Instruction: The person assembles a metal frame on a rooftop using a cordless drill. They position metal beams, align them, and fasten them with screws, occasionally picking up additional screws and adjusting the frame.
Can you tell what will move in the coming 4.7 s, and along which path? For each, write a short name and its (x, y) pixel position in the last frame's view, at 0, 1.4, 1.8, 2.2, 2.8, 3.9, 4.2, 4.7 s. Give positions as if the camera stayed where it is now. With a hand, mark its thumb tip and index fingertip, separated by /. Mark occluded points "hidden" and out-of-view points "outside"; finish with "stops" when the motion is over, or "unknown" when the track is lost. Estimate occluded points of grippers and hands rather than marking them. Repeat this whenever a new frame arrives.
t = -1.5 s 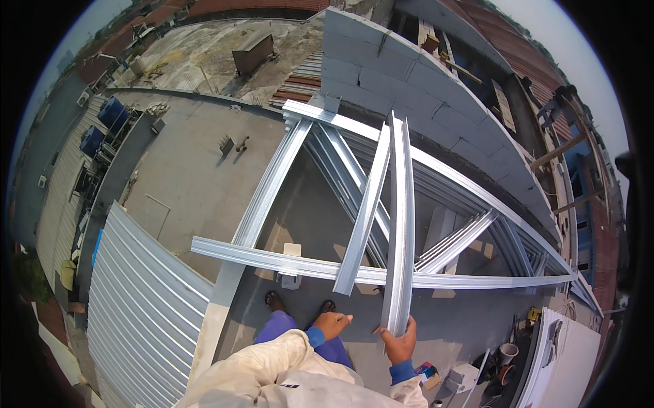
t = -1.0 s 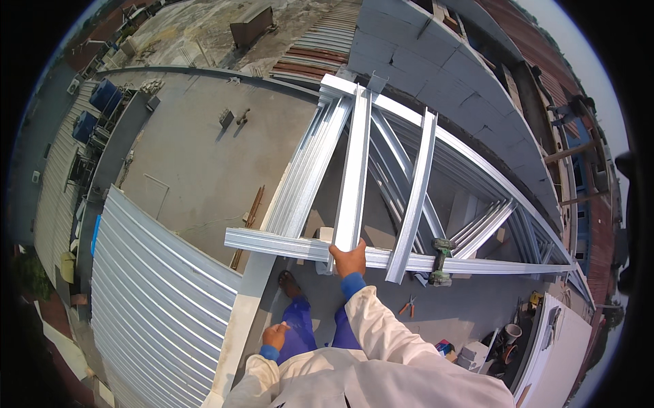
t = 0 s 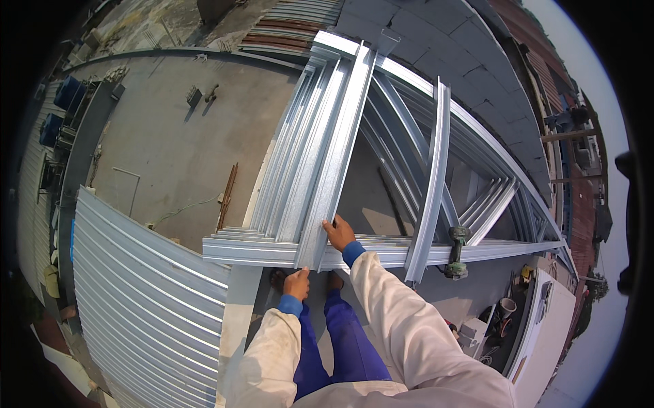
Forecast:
silver metal channel beam: (338, 153) (325, 163) (326, 158) (324, 163) (323, 164) (325, 154) (325, 155) (322, 160)
left hand: (306, 271)/(310, 275) (314, 265)/(312, 263) stops
right hand: (322, 220)/(327, 217) (323, 211)/(327, 198) (317, 214)/(322, 196) (316, 227)/(320, 210) (312, 229)/(316, 209) stops

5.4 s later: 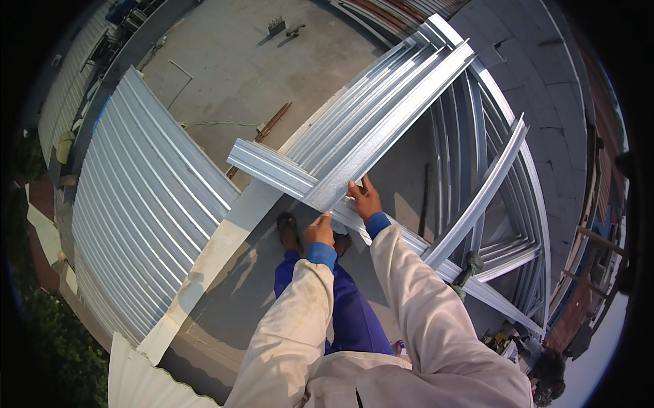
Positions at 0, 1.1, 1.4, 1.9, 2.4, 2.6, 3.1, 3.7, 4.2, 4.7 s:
green cordless drill: (464, 275) (464, 275) (464, 275) (464, 275) (464, 275) (464, 275) (464, 275) (456, 263) (481, 315) (439, 361)
handful of small screws: hidden (277, 267) (341, 275) (343, 304) (313, 279) (321, 267) hidden hidden hidden hidden
left hand: (326, 211)/(329, 215) (282, 260)/(293, 254) (347, 266)/(361, 256) (345, 299)/(357, 293) (333, 274)/(336, 277) (335, 260)/(346, 261) (371, 290)/(367, 298) (417, 313)/(410, 322) (431, 278)/(431, 278) (379, 271)/(385, 276)

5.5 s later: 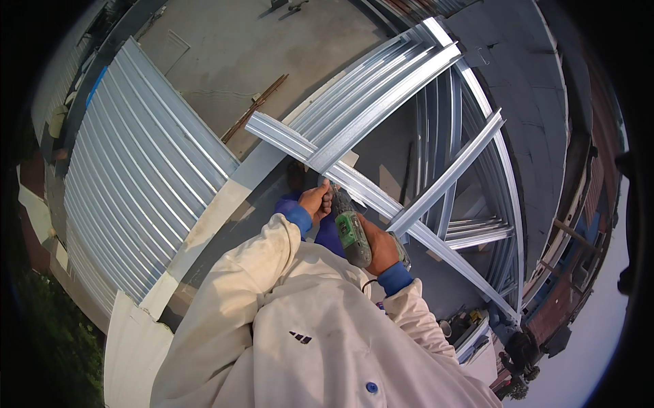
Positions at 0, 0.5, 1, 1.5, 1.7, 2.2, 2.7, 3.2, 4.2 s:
green cordless drill: (353, 233) (372, 206) (357, 200) (336, 189) (332, 188) (334, 185) (337, 180) (332, 183) (342, 173)
left hand: (327, 181)/(335, 187) (310, 168)/(304, 161) (307, 165)/(304, 161) (306, 164)/(305, 159) (302, 167)/(300, 166) (317, 172)/(314, 177) (318, 166)/(311, 173) stops
right hand: (352, 244)/(357, 212) (376, 218)/(372, 194) (361, 211)/(355, 189) (342, 200)/(337, 179) (338, 200)/(334, 176) (338, 198)/(336, 174) (341, 193)/(339, 169) (339, 195)/(334, 173) (348, 185)/(342, 163)

